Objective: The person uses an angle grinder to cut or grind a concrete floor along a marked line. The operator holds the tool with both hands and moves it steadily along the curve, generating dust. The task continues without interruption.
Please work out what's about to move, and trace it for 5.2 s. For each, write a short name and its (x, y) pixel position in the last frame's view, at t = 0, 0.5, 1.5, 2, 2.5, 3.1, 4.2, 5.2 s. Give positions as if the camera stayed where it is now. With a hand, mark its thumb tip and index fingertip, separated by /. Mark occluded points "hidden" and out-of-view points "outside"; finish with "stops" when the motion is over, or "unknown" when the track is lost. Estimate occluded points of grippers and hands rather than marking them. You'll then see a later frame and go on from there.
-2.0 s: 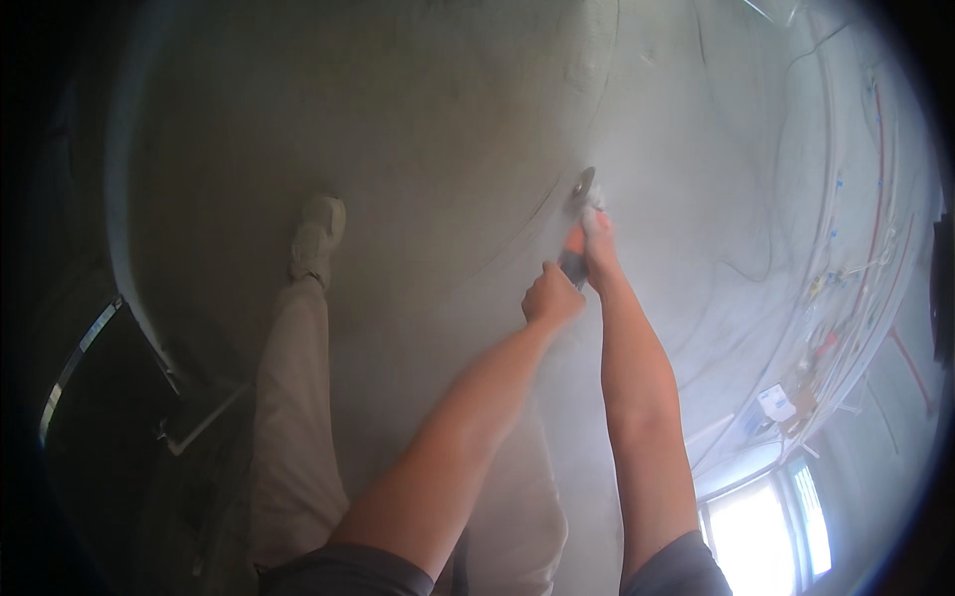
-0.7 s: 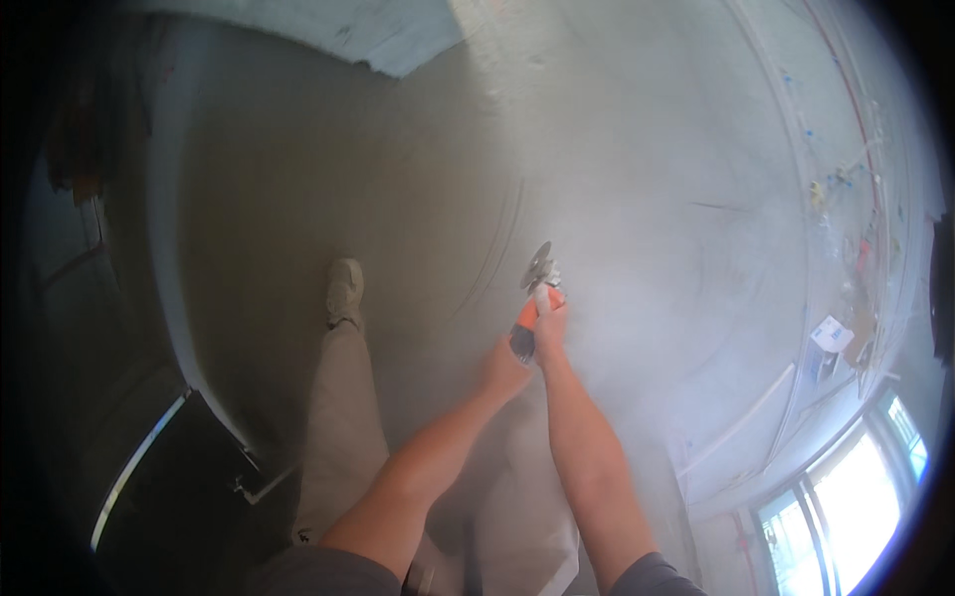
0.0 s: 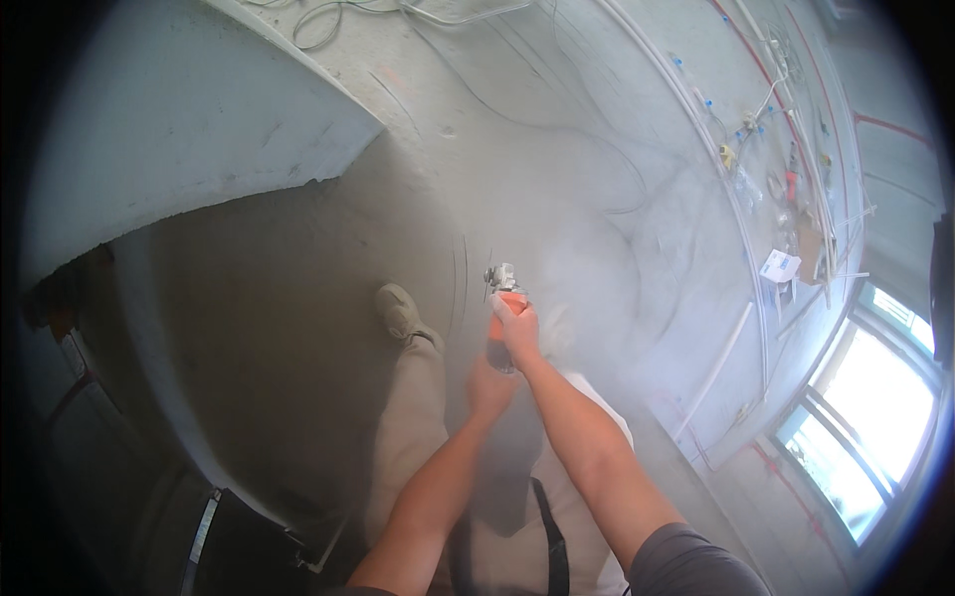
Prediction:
orange and black angle grinder: (503, 316) (501, 285) (475, 304) (473, 297) (475, 284) (476, 283) (463, 263) (469, 246)
left hand: (520, 372)/(493, 362) (524, 334)/(501, 330) (498, 339)/(476, 338) (499, 330)/(478, 333) (499, 322)/(477, 323) (499, 319)/(480, 318) (495, 296)/(476, 302) (500, 281)/(482, 283)
right hand: (493, 298)/(504, 298) (490, 267)/(495, 271) (463, 282)/(475, 289) (466, 277)/(473, 284) (465, 264)/(463, 270) (466, 262)/(482, 267) (451, 246)/(482, 245) (457, 230)/(485, 227)

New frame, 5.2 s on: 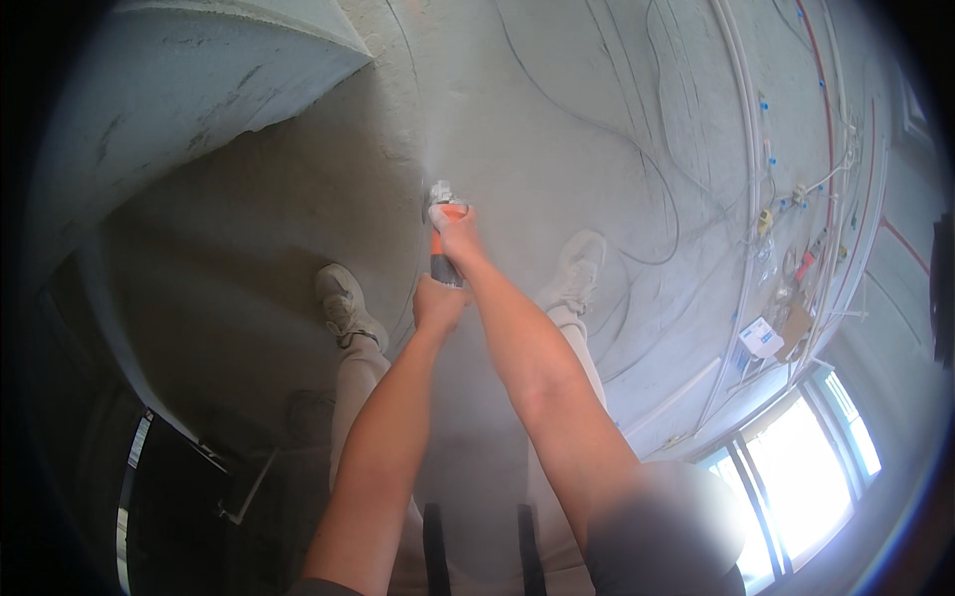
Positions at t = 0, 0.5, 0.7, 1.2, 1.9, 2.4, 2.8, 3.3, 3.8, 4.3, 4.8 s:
orange and black angle grinder: (442, 234) (446, 229) (445, 226) (446, 219) (443, 198) (442, 198) (444, 192) (445, 164) (446, 160) (446, 153) (446, 141)
left hand: (468, 296)/(445, 287) (473, 289)/(452, 283) (473, 285)/(451, 280) (472, 279)/(452, 272) (472, 261)/(453, 254) (472, 259)/(450, 254) (478, 249)/(460, 250) (478, 220)/(463, 223) (487, 213)/(467, 215) (484, 203)/(469, 207) (484, 197)/(471, 197)
right hand: (432, 209)/(469, 207) (434, 205)/(461, 207) (434, 201)/(460, 203) (435, 194)/(468, 194) (430, 175)/(469, 174) (432, 174)/(470, 175) (430, 169)/(469, 170) (429, 141)/(472, 140) (430, 139)/(473, 137) (430, 130)/(473, 127) (428, 122)/(469, 122)

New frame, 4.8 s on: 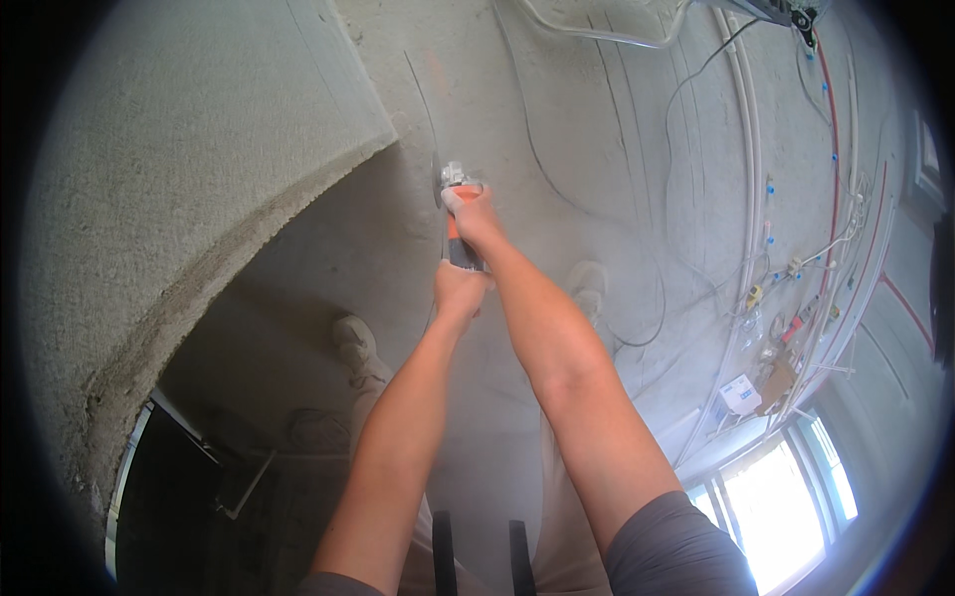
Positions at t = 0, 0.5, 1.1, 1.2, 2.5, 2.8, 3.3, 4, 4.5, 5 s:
orange and black angle grinder: (460, 218) (459, 208) (461, 198) (460, 197) (464, 172) (466, 163) (462, 158) (459, 155) (459, 153) (454, 136)
left hand: (489, 280)/(477, 278) (492, 264)/(477, 267) (494, 253)/(481, 257) (493, 251)/(481, 256) (499, 218)/(490, 225) (507, 214)/(487, 216) (503, 210)/(489, 213) (503, 202)/(489, 206) (501, 199)/(488, 202) (495, 180)/(483, 188)
right hand: (444, 196)/(483, 192) (445, 185)/(487, 179) (444, 175)/(487, 168) (444, 174)/(487, 166) (443, 148)/(487, 138) (443, 141)/(491, 132) (443, 141)/(491, 126) (440, 136)/(487, 120) (440, 134)/(486, 118) (436, 122)/(480, 103)

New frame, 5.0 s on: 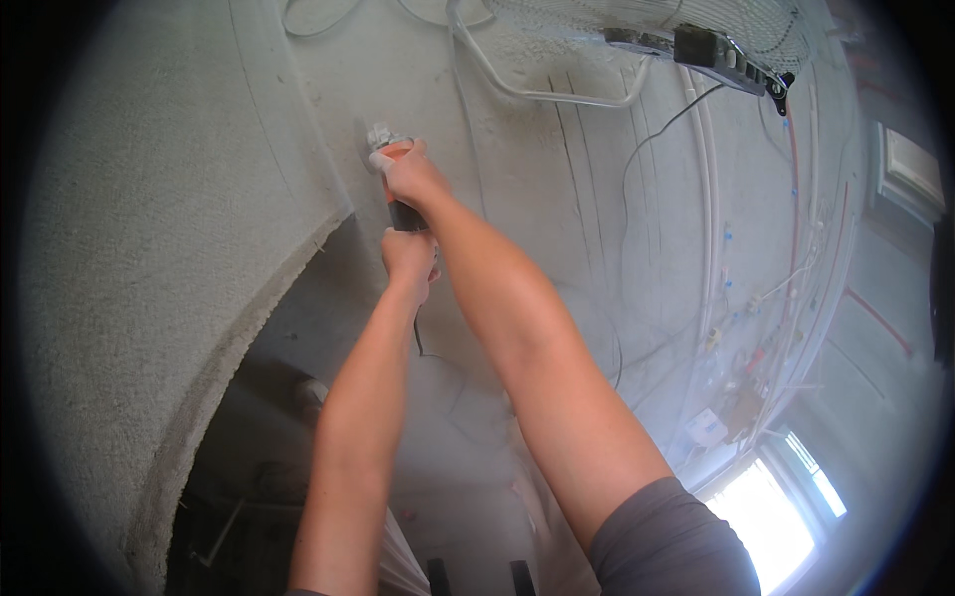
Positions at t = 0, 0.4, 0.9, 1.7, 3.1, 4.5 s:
orange and black angle grinder: (395, 179) (397, 174) (390, 154) (416, 282) (408, 399) (414, 382)
left hand: (439, 228)/(426, 236) (440, 223)/(426, 228) (437, 209)/(423, 214) (440, 407)/(423, 394) (432, 446)/(400, 438) (428, 437)/(403, 420)
right hand: (377, 163)/(426, 143) (371, 154)/(423, 139) (366, 132)/(417, 119) (399, 235)/(422, 227) (403, 380)/(420, 376) (410, 357)/(431, 352)

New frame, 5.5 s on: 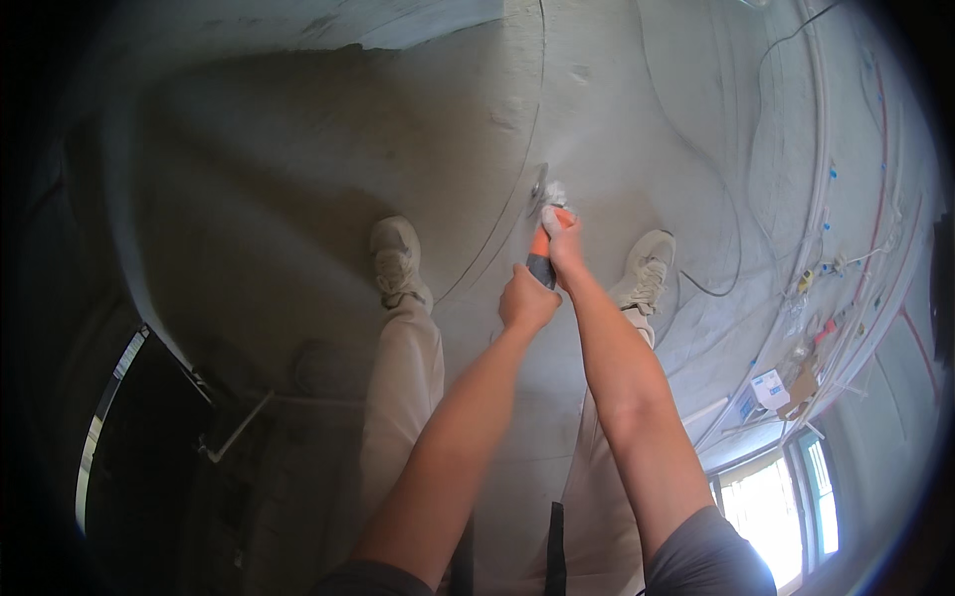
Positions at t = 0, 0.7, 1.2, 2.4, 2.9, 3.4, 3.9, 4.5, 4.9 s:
orange and black angle grinder: (546, 235) (554, 221) (559, 210) (566, 188) (574, 172) (579, 162) (581, 151) (579, 148) (563, 139)
left hand: (556, 300)/(527, 279) (567, 286)/(538, 266) (574, 276)/(545, 259) (579, 252)/(552, 236) (588, 237)/(562, 222) (597, 227)/(567, 211) (600, 215)/(570, 200) (600, 212)/(569, 199) (595, 191)/(580, 201)
right hand: (544, 207)/(558, 213) (552, 193)/(566, 197) (557, 181)/(569, 186) (560, 157)/(574, 164) (568, 141)/(581, 146) (571, 130)/(583, 137) (572, 120)/(578, 125) (567, 119)/(569, 125) (556, 121)/(584, 120)

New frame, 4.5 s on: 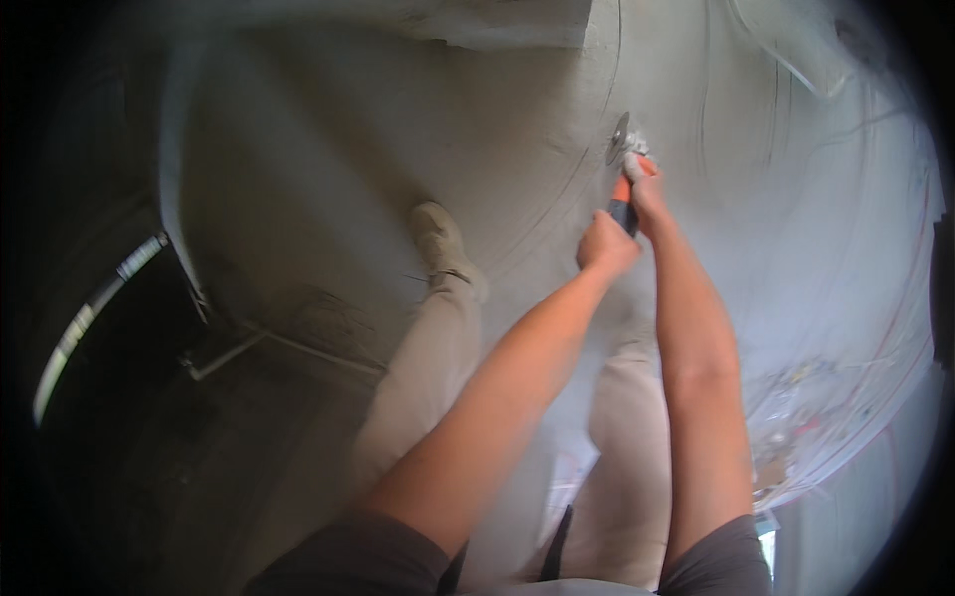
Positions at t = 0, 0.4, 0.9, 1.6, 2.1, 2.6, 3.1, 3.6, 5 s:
orange and black angle grinder: (627, 183) (614, 170) (615, 160) (629, 148) (632, 141) (641, 126) (642, 123) (644, 120) (661, 96)
left hand: (630, 248)/(604, 228) (630, 227)/(614, 233) (633, 222)/(616, 223) (644, 204)/(630, 208) (649, 198)/(636, 201) (667, 180)/(643, 183) (673, 176)/(644, 177) (670, 183)/(641, 172) (695, 160)/(658, 145)
right hand: (623, 152)/(623, 159) (611, 152)/(638, 158) (609, 134)/(639, 150) (623, 121)/(655, 138) (624, 113)/(653, 131) (633, 96)/(658, 113) (633, 95)/(659, 112) (636, 91)/(661, 108) (648, 68)/(664, 83)

